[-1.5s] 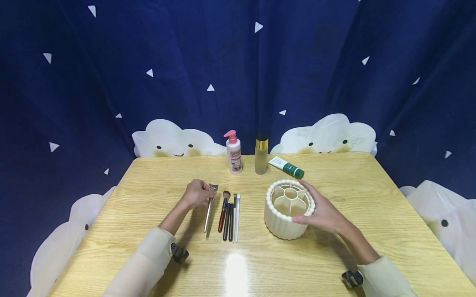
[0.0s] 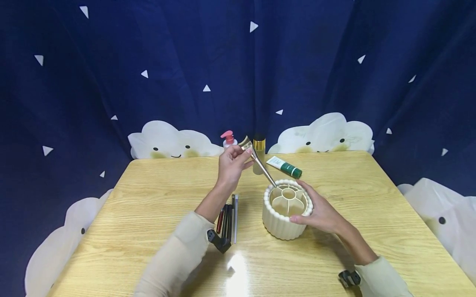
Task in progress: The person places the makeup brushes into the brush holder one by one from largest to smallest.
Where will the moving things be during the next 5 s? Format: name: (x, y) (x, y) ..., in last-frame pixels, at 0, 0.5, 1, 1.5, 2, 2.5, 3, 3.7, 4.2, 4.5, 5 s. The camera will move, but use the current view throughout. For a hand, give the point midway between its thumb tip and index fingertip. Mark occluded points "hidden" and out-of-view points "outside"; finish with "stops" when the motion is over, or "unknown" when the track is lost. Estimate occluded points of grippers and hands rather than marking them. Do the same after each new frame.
silver flat makeup brush: (260, 163) (270, 171) (273, 180) (273, 188) (275, 187) stops
left hand: (251, 151) (262, 159) (270, 169) (278, 178) (278, 180) (258, 174) (230, 183) (223, 204) stops

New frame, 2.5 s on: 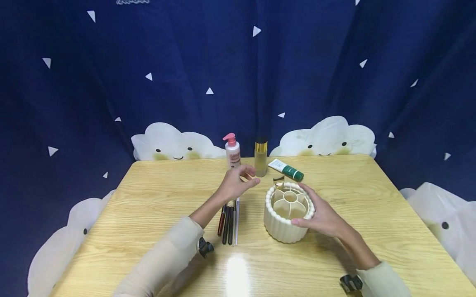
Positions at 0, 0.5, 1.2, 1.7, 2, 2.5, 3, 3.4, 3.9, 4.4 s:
red-handled powder brush: (222, 216) (222, 216) (222, 216) (222, 213) (220, 214) (217, 213) (220, 206) (229, 196) (249, 182) (261, 176)
left hand: (260, 176) (232, 185) (225, 206) (224, 211) (225, 210) (223, 209) (224, 202) (231, 190) (249, 177) (259, 171)

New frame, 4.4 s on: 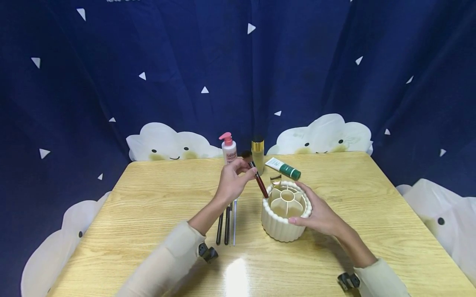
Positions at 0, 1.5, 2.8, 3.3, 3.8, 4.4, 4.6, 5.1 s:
red-handled powder brush: (257, 176) (268, 195) (272, 190) stops
slim black makeup brush: (219, 226) (219, 226) (219, 226) (219, 226) (220, 225) (217, 224) (217, 220) (223, 208)
left hand: (256, 170) (271, 193) (242, 191) (226, 205) (224, 217) (222, 214) (221, 209) (228, 196)

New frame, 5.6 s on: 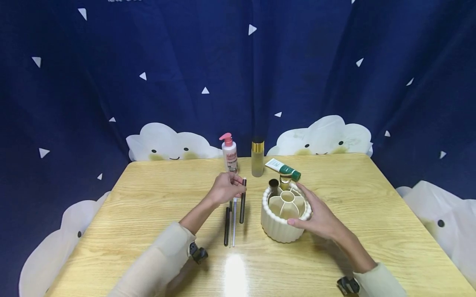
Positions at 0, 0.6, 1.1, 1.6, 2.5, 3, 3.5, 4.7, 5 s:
slim black makeup brush: (243, 200) (255, 192) (261, 187) (267, 193) (270, 205) stops
left hand: (246, 187) (252, 177) (255, 173) (263, 181) (270, 197) (272, 199) (272, 199) (227, 197) (227, 206)

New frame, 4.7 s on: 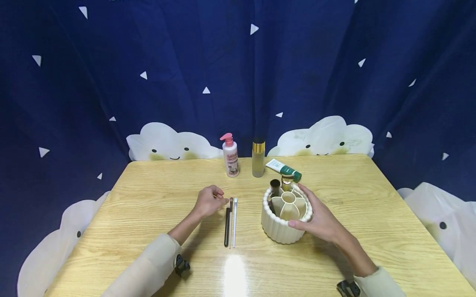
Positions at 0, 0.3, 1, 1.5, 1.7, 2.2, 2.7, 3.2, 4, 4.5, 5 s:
slim black makeup brush: (227, 227) (227, 227) (225, 227) (224, 228) (223, 228) (222, 222) (228, 211) (245, 200) (263, 192) (268, 200) (272, 207)
left hand: (228, 198) (228, 207) (228, 218) (228, 218) (228, 217) (225, 211) (232, 198) (245, 186) (256, 179) (263, 190) (270, 200)

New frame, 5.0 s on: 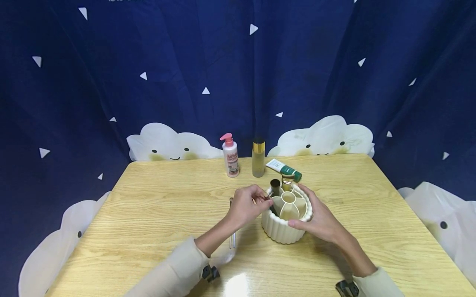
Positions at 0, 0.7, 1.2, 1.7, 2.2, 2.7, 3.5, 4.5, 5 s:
thin beige eyeshadow brush: (231, 224) (231, 224) (231, 224) (231, 224) (231, 224) (227, 221) (223, 223) (235, 207) (246, 199)
left hand: (270, 200) (272, 207) (264, 203) (241, 202) (232, 208) (229, 214) (231, 214) (239, 194) (247, 185)

